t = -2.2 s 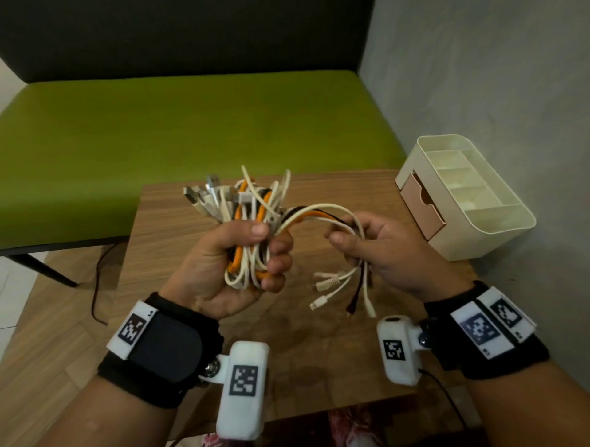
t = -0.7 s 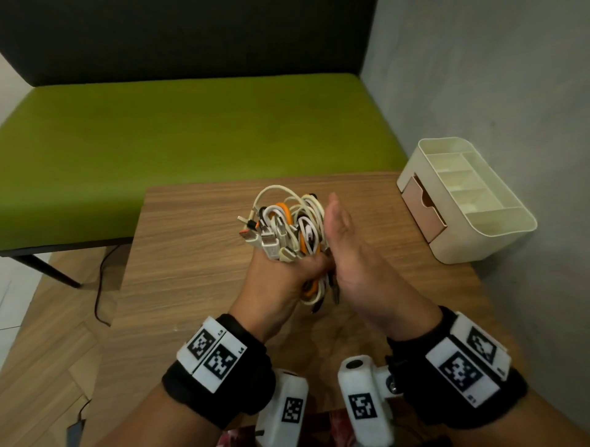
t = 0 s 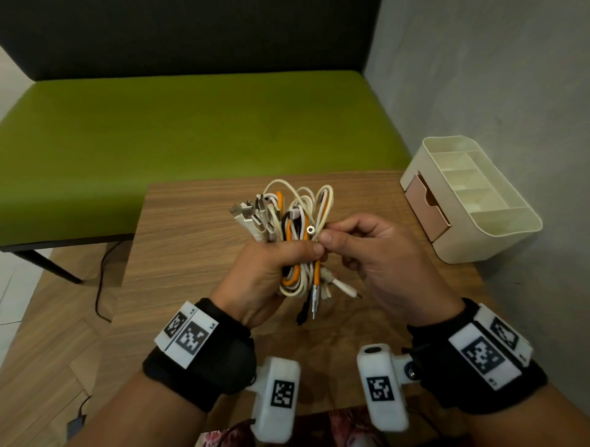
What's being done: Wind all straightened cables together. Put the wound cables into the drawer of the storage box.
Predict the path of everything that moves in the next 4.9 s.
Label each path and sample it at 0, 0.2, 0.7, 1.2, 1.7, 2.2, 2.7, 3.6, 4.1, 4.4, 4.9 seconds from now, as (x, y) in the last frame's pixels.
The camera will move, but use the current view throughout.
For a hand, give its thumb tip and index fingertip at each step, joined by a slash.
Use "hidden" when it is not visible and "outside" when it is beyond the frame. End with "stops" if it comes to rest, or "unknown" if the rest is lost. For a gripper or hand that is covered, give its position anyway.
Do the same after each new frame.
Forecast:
bundle of white, orange and black cables: (293, 235) (292, 236) (301, 239) (295, 231) (303, 233) (283, 224) (273, 223) (279, 227) (277, 227) (272, 224) (305, 232)
cream storage box with compartments: (470, 197) (470, 197) (470, 197) (470, 197) (450, 192) (343, 208) (344, 216) stops
small pink drawer: (427, 207) (427, 207) (427, 207) (427, 207) (411, 210) (339, 251) (323, 250) (330, 271) (332, 265) (334, 267) (340, 285)
left hand: (321, 250)/(328, 230) (329, 257)/(332, 228) (324, 267)/(333, 234) (322, 247)/(317, 234) (332, 250)/(323, 235) (308, 243)/(311, 225) (297, 244)/(298, 225) (302, 250)/(301, 235) (297, 248)/(295, 234) (296, 246)/(296, 227) (321, 265)/(328, 248)
right hand: (324, 241)/(325, 235) (321, 244)/(326, 242) (320, 251)/(333, 252) (370, 224)/(376, 209) (438, 212)/(445, 215) (362, 232)/(364, 220) (335, 258)/(330, 239) (350, 265)/(344, 264) (353, 261)/(350, 257) (354, 280)/(355, 286) (354, 311)/(354, 310)

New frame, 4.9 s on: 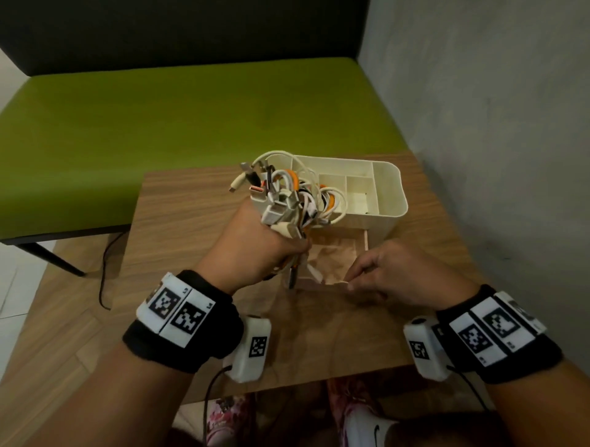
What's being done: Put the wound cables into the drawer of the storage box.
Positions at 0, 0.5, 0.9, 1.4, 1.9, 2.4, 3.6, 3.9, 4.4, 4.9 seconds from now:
bundle of white, orange and black cables: (293, 207) (347, 263) (343, 269) (336, 264) (322, 262) (319, 266) (317, 257) (314, 257) (307, 253) (306, 252)
small pink drawer: (330, 260) (338, 268) (333, 264) (311, 258) (310, 258) (308, 261) (309, 258) (306, 261) (296, 258) (301, 258)
left hand: (310, 239)/(316, 222) (347, 265)/(345, 240) (335, 269)/(330, 248) (324, 278)/(315, 245) (341, 324)/(319, 243) (323, 286)/(302, 248) (332, 289)/(326, 251) (329, 277)/(315, 241) (321, 279)/(310, 250) (324, 284)/(316, 241)
right hand: (345, 285)/(344, 284) (360, 293)/(367, 303) (352, 299)/(365, 304) (328, 295)/(328, 242) (324, 274)/(318, 260) (324, 318)/(318, 243) (350, 265)/(330, 238) (352, 277)/(334, 246) (347, 281)/(333, 258) (339, 291)/(318, 255)

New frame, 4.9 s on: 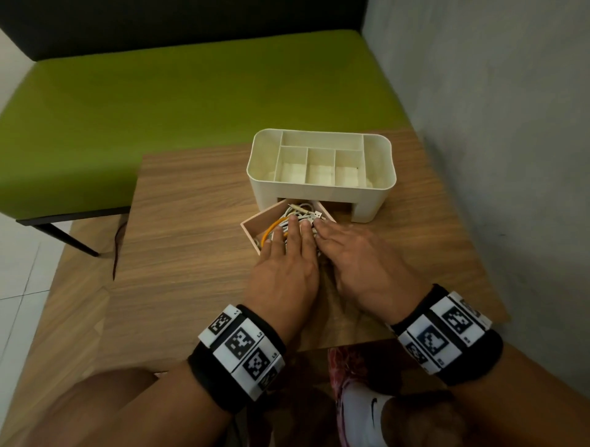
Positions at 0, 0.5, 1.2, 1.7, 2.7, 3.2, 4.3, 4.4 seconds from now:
bundle of white, orange and black cables: (295, 226) (295, 227) (305, 229) (331, 234) (337, 244) (330, 240) (315, 246) (320, 245)
cream storage box with compartments: (321, 170) (321, 170) (321, 170) (322, 182) (325, 197) (320, 198) stops
small pink drawer: (287, 230) (289, 230) (298, 229) (330, 240) (331, 250) (327, 249) (319, 251) (323, 252)
left hand: (309, 255)/(305, 215) (300, 259)/(298, 235) (306, 258)/(315, 231) (330, 262)/(349, 224) (321, 267)/(325, 248) (326, 264)/(321, 225) (308, 252)/(297, 195) (304, 246)/(299, 208)
right hand: (328, 264)/(308, 229) (336, 260)/(315, 245) (333, 219)/(327, 214) (358, 201)/(344, 196) (354, 227)/(350, 220) (345, 227)/(341, 224) (338, 246)/(341, 232) (340, 259)/(341, 230)

